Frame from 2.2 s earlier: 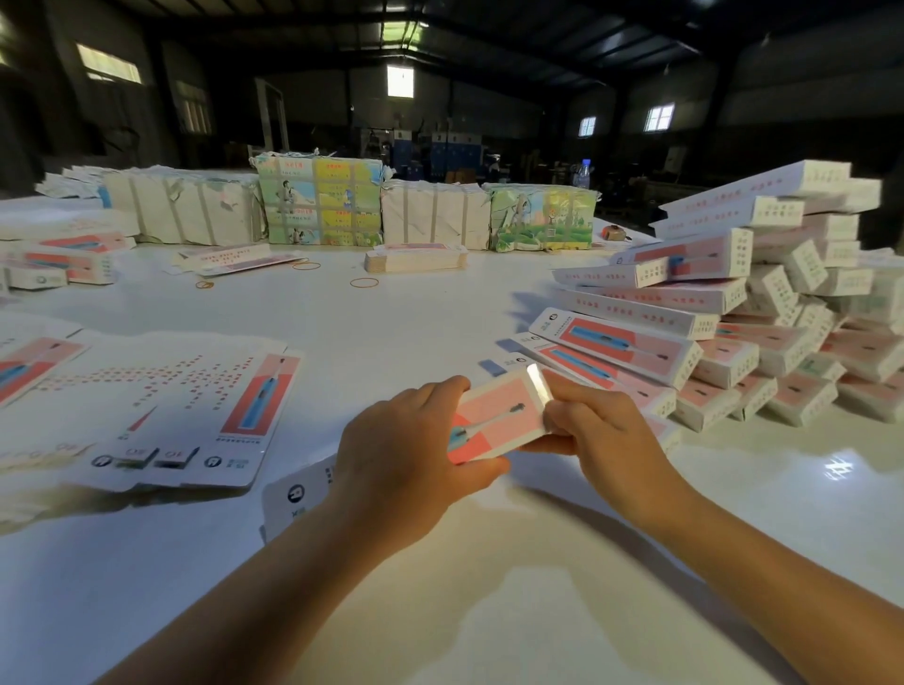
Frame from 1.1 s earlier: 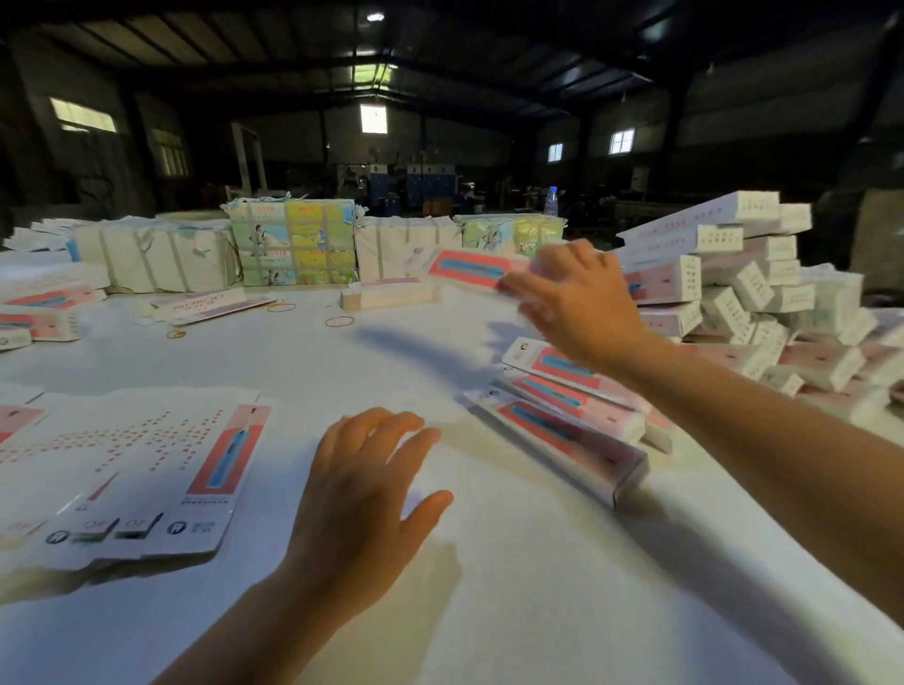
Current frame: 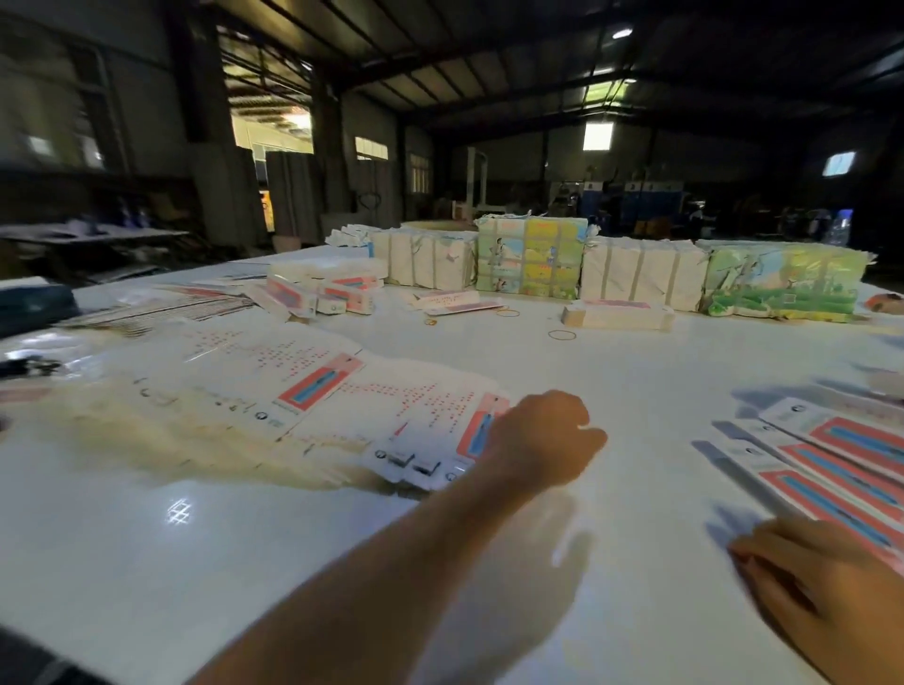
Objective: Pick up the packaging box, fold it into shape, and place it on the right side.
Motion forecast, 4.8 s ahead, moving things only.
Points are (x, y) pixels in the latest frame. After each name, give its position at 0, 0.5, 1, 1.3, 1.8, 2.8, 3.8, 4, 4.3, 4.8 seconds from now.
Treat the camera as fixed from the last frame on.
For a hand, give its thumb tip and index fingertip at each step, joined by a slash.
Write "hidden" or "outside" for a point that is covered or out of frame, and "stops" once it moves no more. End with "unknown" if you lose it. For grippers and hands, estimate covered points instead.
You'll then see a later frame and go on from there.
pink and white toothbrush box: (301, 380) (309, 377) (386, 341) (616, 461) (666, 515) (654, 524) (663, 511) (663, 516) (667, 521) (667, 509)
left hand: (601, 427)/(584, 426) (329, 396)/(276, 353) (359, 300)/(365, 315) (578, 399)/(586, 426) (638, 450)/(622, 470) (726, 590)/(712, 495) (735, 556)/(689, 479) (740, 565)/(692, 479) (749, 573)/(686, 488) (752, 554)/(692, 492)

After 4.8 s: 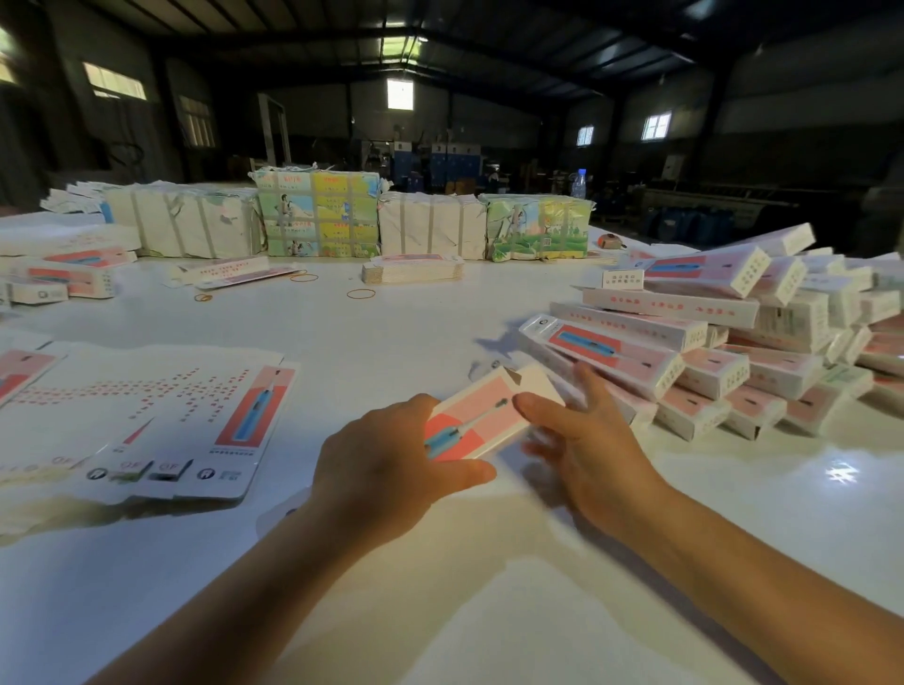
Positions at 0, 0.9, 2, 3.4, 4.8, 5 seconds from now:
pink and white toothbrush box: (429, 442) (426, 450) (410, 447) hidden hidden hidden
pink and white toothbrush box: (236, 419) (236, 419) (236, 419) (236, 419) (196, 391) (230, 365)
left hand: (491, 461)/(447, 421) (489, 464)/(448, 389) (474, 460)/(433, 399) (502, 495)/(496, 463) (200, 405)/(177, 387) (228, 362)/(237, 350)
right hand: (507, 400)/(539, 359) (528, 394)/(497, 388) (465, 466)/(476, 362) (488, 410)/(512, 437) (468, 456)/(483, 479) (466, 452)/(478, 473)

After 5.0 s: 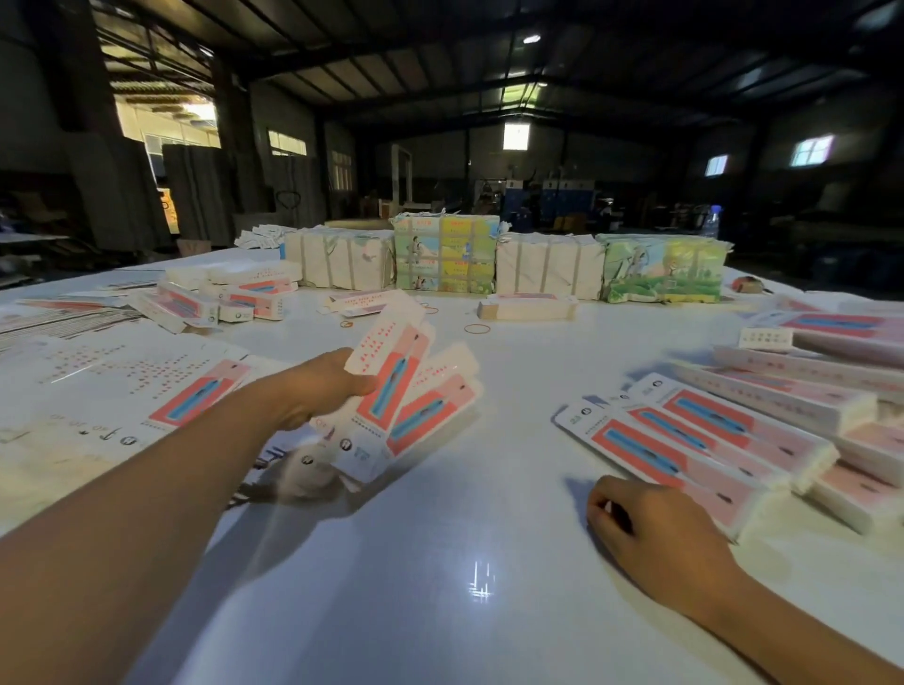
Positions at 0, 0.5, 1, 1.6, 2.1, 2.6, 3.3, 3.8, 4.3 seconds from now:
pink and white toothbrush box: (379, 386) (498, 415) (555, 467) (562, 479) (563, 483) (554, 467) (564, 487) (558, 475) (543, 476)
pink and white toothbrush box: (421, 412) (391, 434) stops
left hand: (377, 383)/(383, 373) (466, 409)/(493, 384) (625, 543)/(583, 405) (601, 560)/(588, 434) (607, 561)/(589, 449) (605, 502)/(556, 446) (622, 532)/(570, 463) (617, 506)/(565, 450) (591, 496)/(551, 428)
right hand: (588, 498)/(600, 522) (604, 473)/(599, 500) (649, 437)/(611, 459) (639, 502)/(609, 477) (643, 501)/(630, 489) (641, 449)/(624, 455) (637, 451)/(628, 440) (635, 444)/(635, 422) (639, 436)/(617, 439)

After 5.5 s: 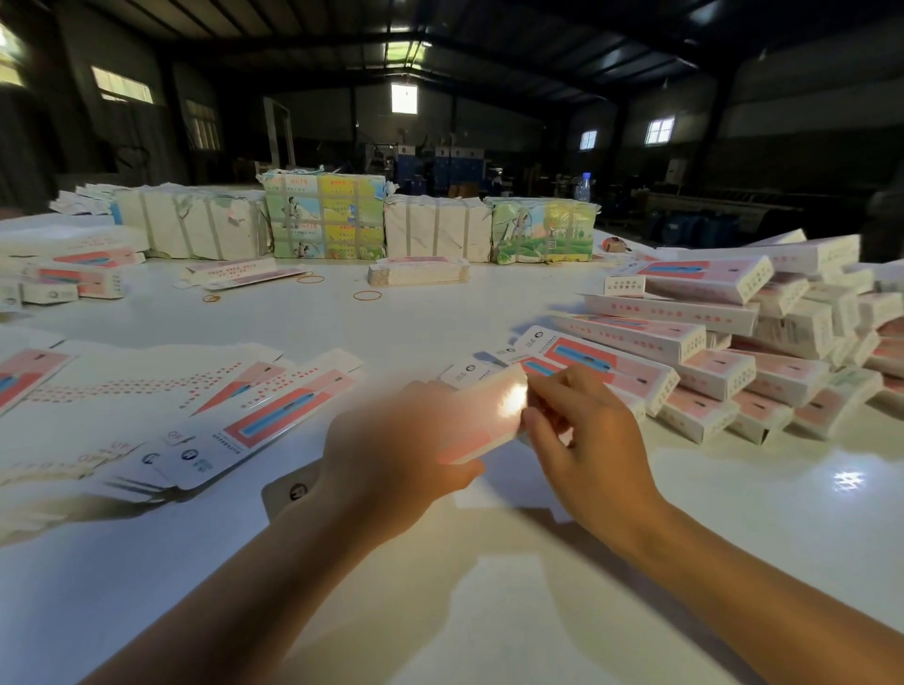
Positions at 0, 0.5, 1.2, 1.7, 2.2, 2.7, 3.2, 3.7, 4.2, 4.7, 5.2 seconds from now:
pink and white toothbrush box: (417, 443) (418, 440) (786, 237) (769, 233) stops
pink and white toothbrush box: (263, 417) (263, 417) (263, 417) (263, 417) (266, 418) (332, 360) (434, 432) (423, 443) (429, 431) (433, 438) (431, 454)
left hand: (487, 448)/(449, 377) (458, 487)/(448, 385) (456, 519)/(449, 486) (462, 453)/(457, 424) (305, 409)/(239, 377) (356, 322)/(341, 317) (472, 476)/(446, 397) (458, 491)/(461, 384) (461, 473)/(455, 405) (471, 466)/(451, 423) (477, 481)/(452, 423)
right hand: (532, 408)/(511, 395) (482, 469)/(473, 392) (812, 238)/(821, 219) (512, 474)/(529, 495) (499, 475)/(512, 487) (494, 455)/(489, 465) (501, 433)/(492, 461) (516, 452)/(486, 418) (535, 422)/(544, 442) (532, 409)/(516, 394) (524, 423)/(510, 429)

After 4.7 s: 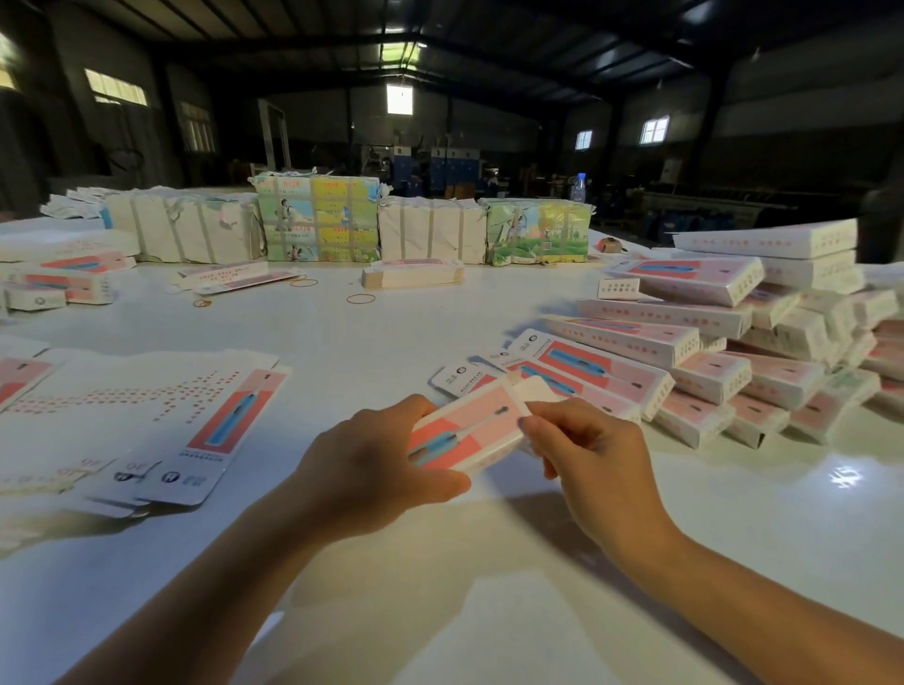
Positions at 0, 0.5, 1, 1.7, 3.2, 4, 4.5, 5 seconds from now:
pink and white toothbrush box: (424, 448) (423, 463) (426, 434) (417, 448) (438, 406) (743, 241) stops
left hand: (462, 477)/(443, 432) (469, 491)/(444, 432) (468, 461)/(440, 413) (457, 462)/(439, 400) (442, 451)/(415, 371) (468, 459)/(464, 449) (449, 460)/(448, 440) (252, 425)/(176, 405)
right hand: (525, 416)/(509, 402) (518, 430)/(504, 437) (498, 386)/(522, 353) (508, 407)/(483, 404) (494, 426)/(486, 367) (876, 140)/(883, 132) (459, 511)/(477, 520) (440, 491)/(445, 508)

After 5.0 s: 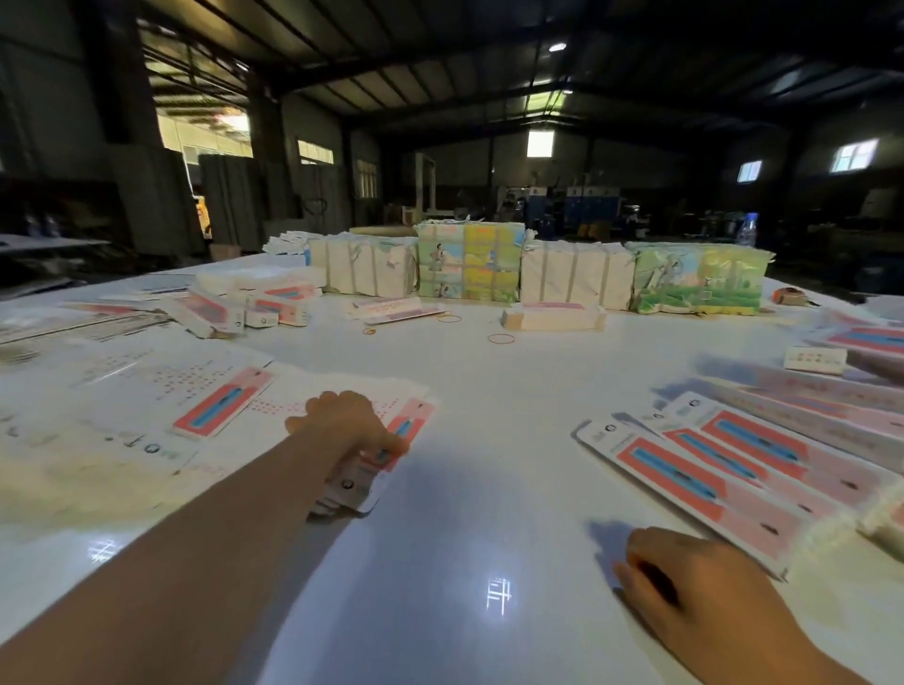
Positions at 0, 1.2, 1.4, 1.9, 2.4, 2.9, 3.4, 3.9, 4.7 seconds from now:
pink and white toothbrush box: (379, 443) (573, 512) (579, 509) (570, 513) (554, 484) (564, 513) (564, 533) stops
left hand: (410, 450)/(352, 422) (649, 599)/(612, 443) (653, 576)/(618, 437) (625, 566)/(605, 466) (616, 528)/(574, 457) (633, 551)/(586, 479) (650, 577)/(599, 487) (656, 554)/(592, 479) (649, 555)/(598, 478)
right hand: (595, 562)/(600, 582) (675, 493)/(660, 511) (697, 498)/(649, 462) (681, 537)/(677, 539) (719, 477)/(723, 491) (667, 504)/(663, 527) (660, 504)/(644, 512) (656, 497)/(638, 491) (691, 476)/(663, 530)

